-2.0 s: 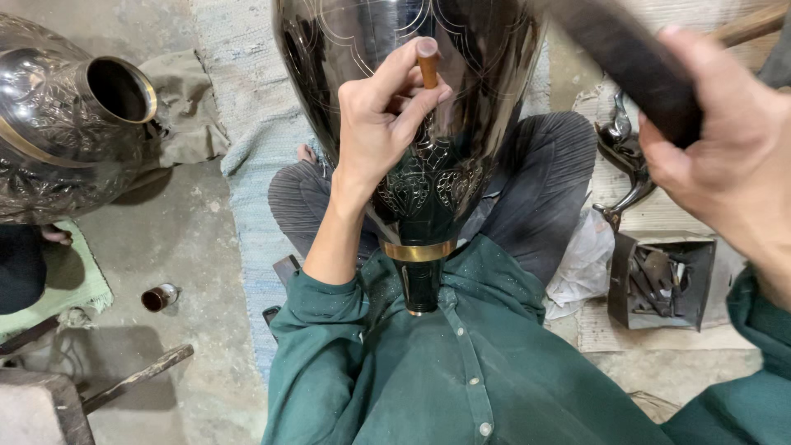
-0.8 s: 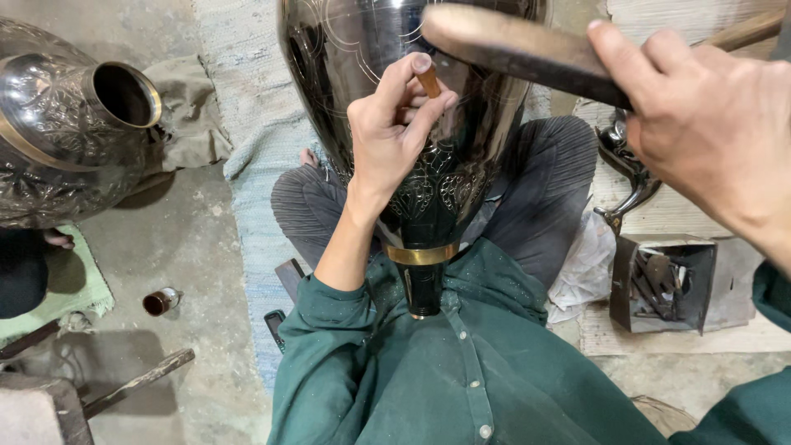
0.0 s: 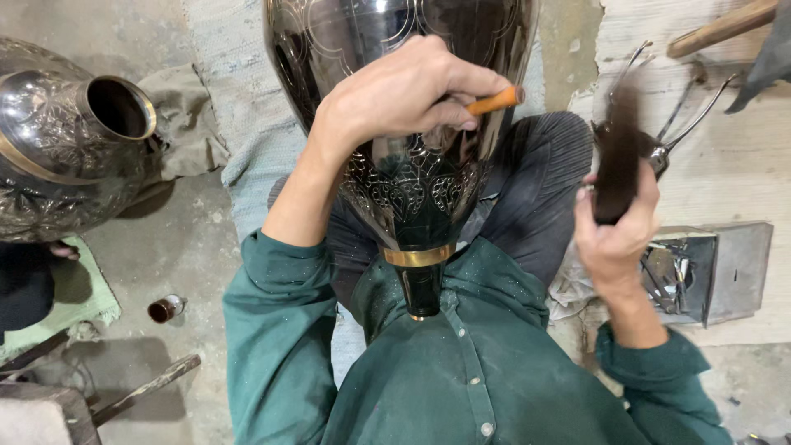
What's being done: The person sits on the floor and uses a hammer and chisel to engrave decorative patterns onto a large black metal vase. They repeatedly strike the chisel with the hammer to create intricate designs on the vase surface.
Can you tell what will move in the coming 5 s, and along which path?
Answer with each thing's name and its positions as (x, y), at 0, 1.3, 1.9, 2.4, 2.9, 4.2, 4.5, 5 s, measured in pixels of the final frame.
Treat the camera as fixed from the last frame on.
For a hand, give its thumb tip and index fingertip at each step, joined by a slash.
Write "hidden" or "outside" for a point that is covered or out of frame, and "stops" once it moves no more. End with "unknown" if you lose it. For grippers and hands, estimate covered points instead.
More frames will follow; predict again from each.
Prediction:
small orange-handled chisel: (487, 104) (430, 68) (435, 66) (411, 94) (422, 94) (388, 125) (405, 115) (436, 94)
flat wooden mallet stick: (618, 155) (582, 89) (641, 44) (583, 56) (546, 60) (509, 68) (470, 120) (578, 51)
left hand: (475, 121)/(508, 83) (447, 82)/(431, 33) (448, 85)/(439, 31) (429, 98)/(407, 60) (434, 103)/(418, 68) (415, 119)/(388, 115) (409, 136)/(400, 123) (448, 106)/(440, 71)
right hand: (580, 186)/(626, 147) (611, 125)/(615, 61) (658, 70)/(626, 6) (628, 104)/(615, 17) (636, 87)/(599, 30) (598, 62)/(545, 16) (576, 86)/(518, 50) (640, 95)/(611, 28)

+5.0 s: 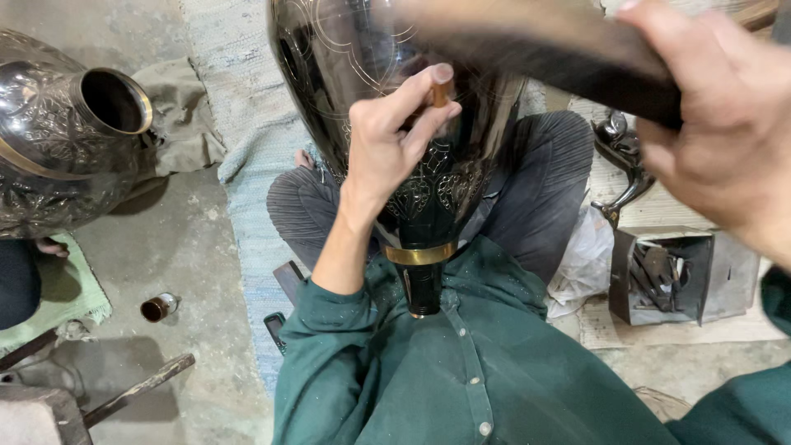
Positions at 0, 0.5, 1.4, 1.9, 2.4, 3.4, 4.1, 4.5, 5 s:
small orange-handled chisel: (440, 95) (487, 101) (490, 100) (445, 77) (442, 82) hidden (450, 100) (446, 105) (435, 126)
flat wooden mallet stick: (587, 56) (608, 157) (588, 143) (622, 89) (647, 61) (494, 89) (578, 71) (592, 57) (542, 95)
left hand: (452, 108)/(444, 72) (478, 129)/(501, 87) (476, 124)/(505, 84) (451, 100)/(452, 46) (451, 101)/(450, 52) (420, 122)/(402, 125) (458, 116)/(459, 70) (454, 122)/(449, 86) (451, 127)/(434, 119)
right hand: (648, 101)/(623, 33) (608, 176)/(630, 143) (601, 177)/(632, 132) (625, 127)/(642, 62) (662, 92)/(642, 22) (638, 72)/(565, 31) (653, 120)/(634, 39) (647, 100)/(626, 46) (648, 109)/(612, 50)

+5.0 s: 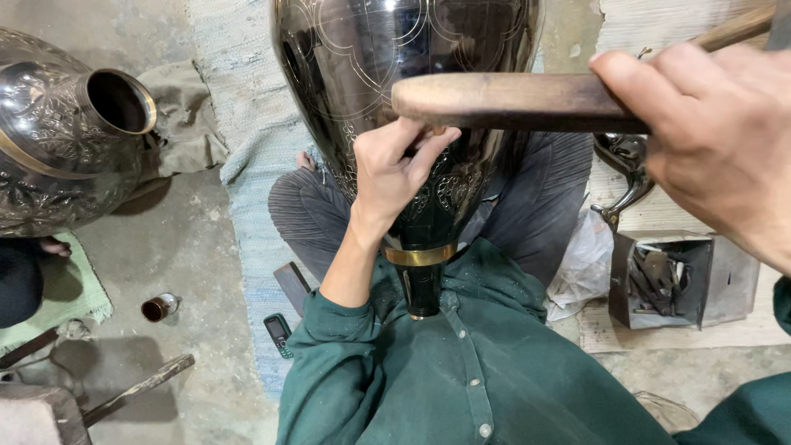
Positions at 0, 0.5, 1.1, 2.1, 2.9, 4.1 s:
large black engraved metal vase: (413, 122) (413, 122) (413, 122) (413, 137) (419, 156) (419, 156)
small orange-handled chisel: (439, 130) (356, 136) (275, 142) (306, 160) (430, 147) (488, 170)
flat wooden mallet stick: (550, 103) (538, 118) (523, 221) (497, 272) (517, 268) (579, 236)
left hand: (454, 132)/(437, 123) (449, 134)/(424, 136) (295, 138)/(284, 138) (322, 164)/(319, 156) (445, 163)/(445, 127) (474, 186)/(511, 155)
right hand: (651, 116)/(616, 57) (653, 134)/(599, 82) (507, 245)/(537, 209) (527, 118)/(525, 81) (496, 247)/(515, 222) (565, 224)/(602, 209)

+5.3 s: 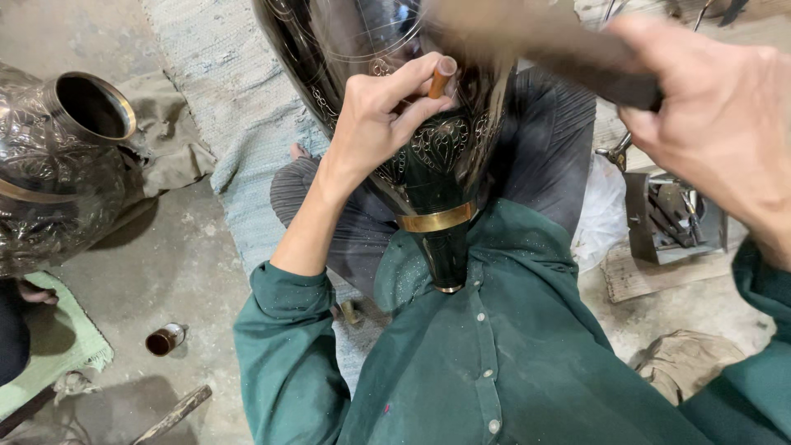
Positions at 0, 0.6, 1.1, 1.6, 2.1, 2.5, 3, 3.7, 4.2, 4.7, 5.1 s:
small orange-handled chisel: (439, 84) (419, 87) (446, 93) (476, 106) (420, 68) (461, 78) (442, 70) (438, 73) (397, 97) (395, 104) (407, 77)
flat wooden mallet stick: (575, 56) (563, 65) (569, 68) (596, 132) (589, 108) (561, 121) (567, 75) (571, 65) (468, 38) (440, 53) (561, 64)
left hand: (449, 102)/(446, 62) (436, 94)/(418, 64) (457, 107)/(453, 77) (470, 125)/(499, 91) (435, 86)/(429, 39) (457, 100)/(480, 53) (454, 92)/(455, 42) (445, 92)/(447, 45) (411, 94)/(396, 88) (411, 105)/(395, 101) (423, 88)/(415, 61)
right hand: (626, 86)/(615, 30) (622, 102)/(616, 60) (626, 95)/(623, 60) (595, 158)/(616, 125) (598, 156)/(610, 108) (588, 162)/(589, 123) (628, 108)/(629, 74) (608, 89)/(609, 41) (596, 14)/outside (584, 28)/outside (595, 105)/(610, 58)

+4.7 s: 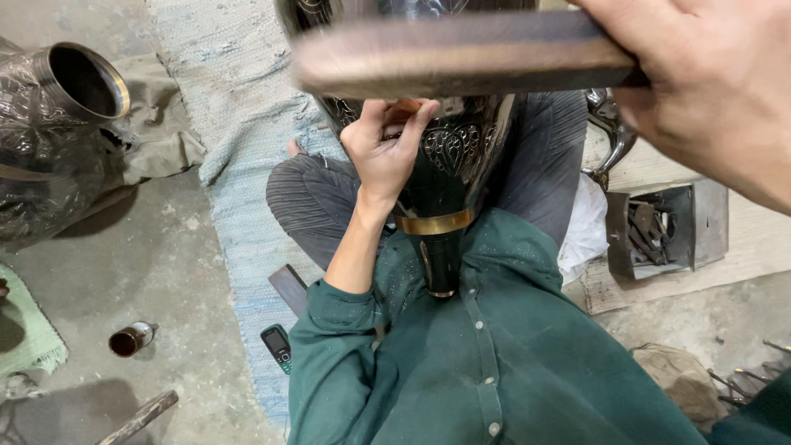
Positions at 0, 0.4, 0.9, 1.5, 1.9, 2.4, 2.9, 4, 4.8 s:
small orange-handled chisel: (409, 105) (424, 79) (484, 101) (473, 95) (443, 95) (460, 103) (460, 105) (491, 111) (500, 123)
flat wooden mallet stick: (501, 54) (591, 77) (644, 131) (580, 122) (587, 61) (585, 112) (580, 131) (647, 134) (606, 162)
left hand: (426, 108)/(409, 102) (437, 92)/(434, 64) (474, 120)/(504, 82) (473, 116)/(490, 70) (455, 110)/(448, 76) (467, 122)/(467, 92) (462, 124)/(469, 81) (480, 132)/(508, 99) (487, 141)/(519, 108)
right hand: (612, 48)/(578, 10) (605, 123)/(625, 79) (581, 168)/(611, 140) (619, 148)/(633, 111) (643, 125)/(628, 60) (637, 127)/(645, 80) (625, 160)/(627, 113) (597, 177)/(619, 148) (581, 176)/(607, 155)

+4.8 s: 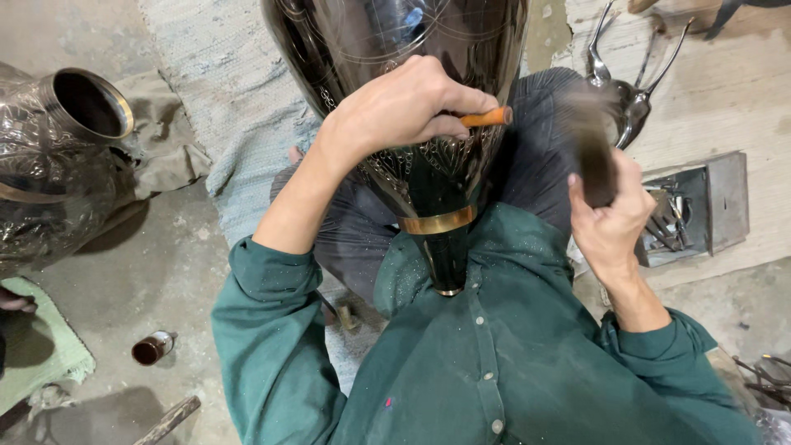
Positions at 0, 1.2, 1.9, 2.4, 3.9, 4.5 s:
small orange-handled chisel: (481, 119) (403, 80) (421, 89) (425, 90) hidden (464, 82)
flat wooden mallet stick: (593, 151) (564, 121) (563, 91) (551, 45) (411, 112) (548, 88)
left hand: (470, 137)/(498, 102) (424, 87)/(409, 61) (435, 100)/(424, 71) (437, 102)/(426, 66) (402, 135)/(385, 126) (467, 107)/(478, 56)
right hand: (570, 167)/(593, 144) (578, 163)/(592, 114) (596, 128)/(595, 71) (641, 55)/outside (512, 47)/(447, 27) (584, 128)/(578, 74)

